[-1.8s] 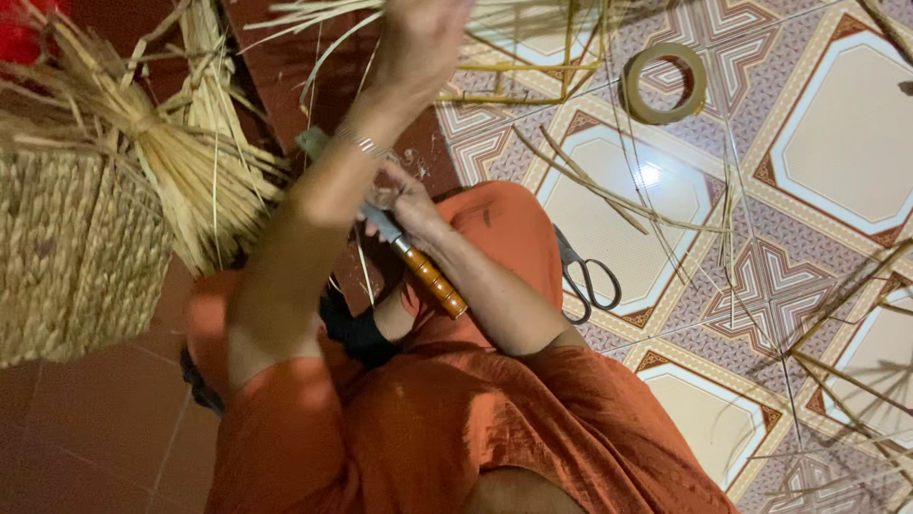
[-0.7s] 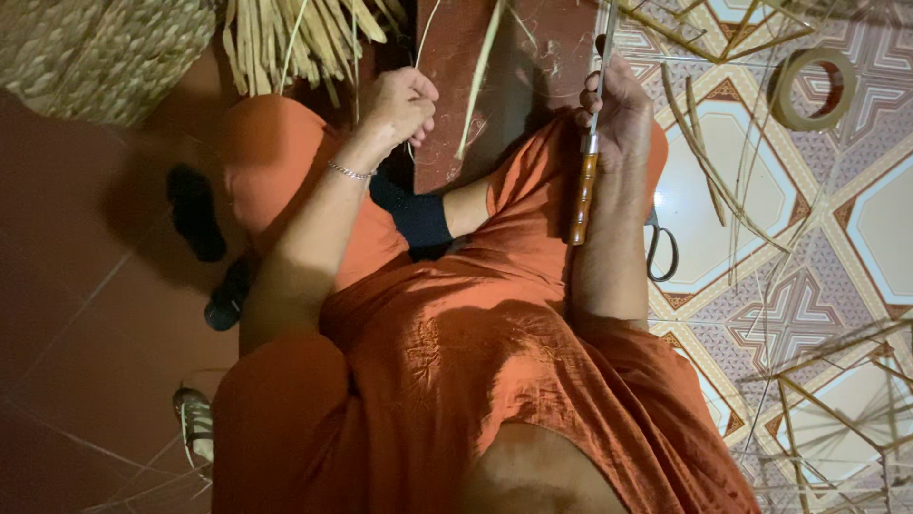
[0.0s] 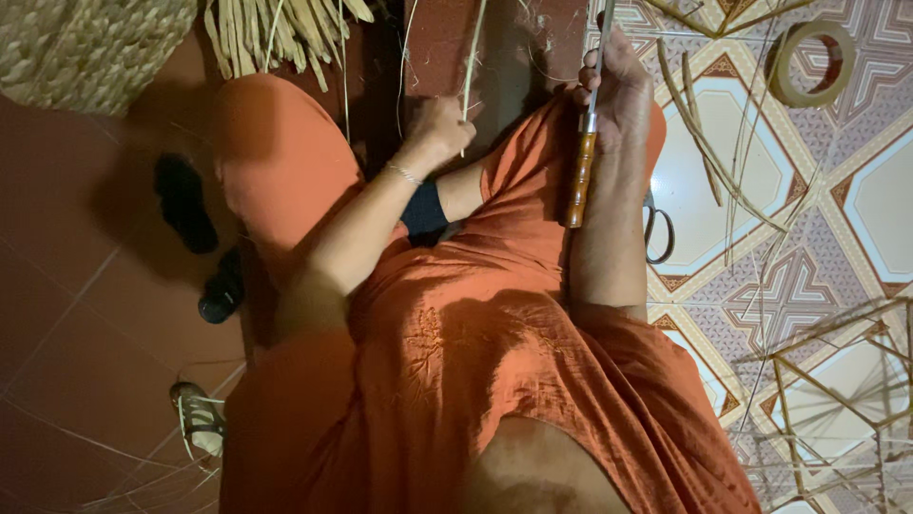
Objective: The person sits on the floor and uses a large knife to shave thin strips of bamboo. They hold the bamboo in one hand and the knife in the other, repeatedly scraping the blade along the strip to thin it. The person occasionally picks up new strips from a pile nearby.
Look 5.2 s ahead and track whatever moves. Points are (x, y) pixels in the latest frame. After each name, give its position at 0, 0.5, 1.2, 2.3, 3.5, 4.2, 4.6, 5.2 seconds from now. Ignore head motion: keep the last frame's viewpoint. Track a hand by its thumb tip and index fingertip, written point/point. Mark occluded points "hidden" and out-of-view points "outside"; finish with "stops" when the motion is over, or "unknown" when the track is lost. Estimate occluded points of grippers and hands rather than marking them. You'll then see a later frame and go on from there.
large knife with wooden handle: (589, 114) (468, 158) (414, 153) (395, 159) (419, 134) (486, 130) (414, 147) (486, 122)
flat pale bamboo strip: (472, 60) (394, 99) (354, 154) (351, 182) (445, 91) (335, 124) (377, 154) (364, 167)
left hand: (468, 123)/(457, 125) (376, 156)/(380, 156) (302, 243)/(304, 247) (340, 221)/(348, 231) (378, 156)/(370, 139) (322, 142)/(323, 137) (374, 160)/(378, 156) (336, 192)/(339, 187)
right hand: (609, 39)/(604, 11) (469, 125)/(452, 99) (412, 136)/(406, 118) (404, 151)/(403, 142) (432, 125)/(434, 111) (487, 103)/(485, 86) (425, 139)/(417, 125) (483, 88)/(480, 70)

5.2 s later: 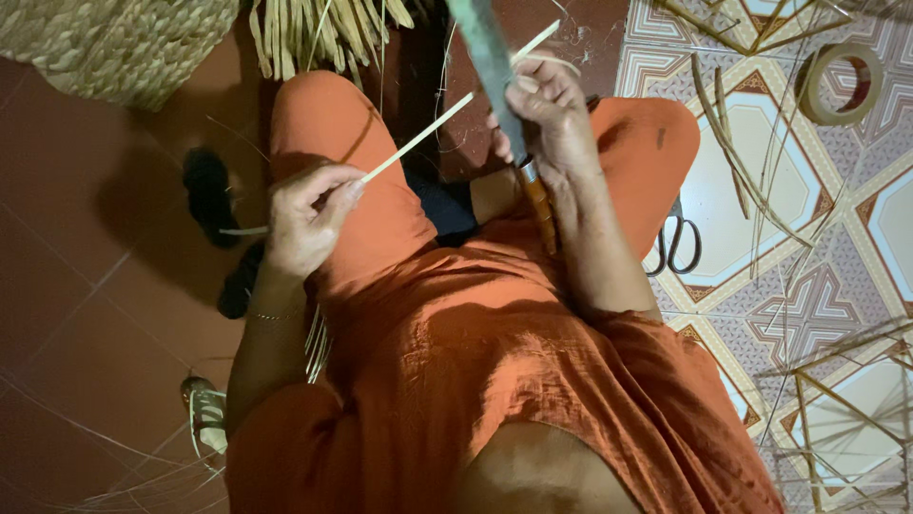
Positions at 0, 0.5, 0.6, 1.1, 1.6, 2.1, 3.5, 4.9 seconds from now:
large knife with wooden handle: (511, 121) (532, 107) (532, 107) (527, 124) (539, 128) (557, 116) (518, 96) (521, 97)
flat pale bamboo strip: (397, 156) (392, 165) (392, 169) (367, 161) (381, 110) (340, 88) (462, 111) (455, 127)
left hand: (360, 185)/(363, 181) (354, 193)/(357, 188) (349, 196)/(354, 190) (332, 175)/(334, 173) (400, 132)/(402, 109) (323, 53)/(332, 41) (343, 212)/(355, 209) (356, 199)/(365, 204)
right hand: (510, 88)/(506, 71) (534, 74)/(534, 58) (566, 64)/(552, 52) (535, 104)/(524, 76) (545, 94)/(534, 64) (560, 91)/(549, 53) (527, 92)/(536, 67) (530, 95)/(540, 79)

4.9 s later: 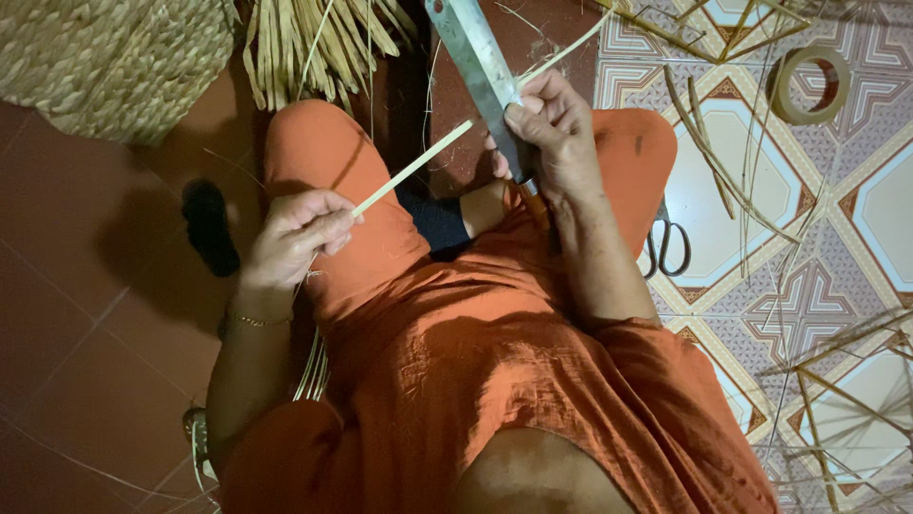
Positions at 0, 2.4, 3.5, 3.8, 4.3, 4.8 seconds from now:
large knife with wooden handle: (498, 114) (515, 126) (537, 117) (538, 115) (541, 116) (497, 126)
thin curved bamboo strip: (431, 79) (431, 79) (431, 79) (425, 27) (421, 88) (384, 122)
right hand: (506, 112)/(515, 97) (522, 75)/(529, 39) (545, 74)/(542, 50) (545, 73)/(537, 52) (541, 76)/(527, 55) (498, 101)/(480, 63)

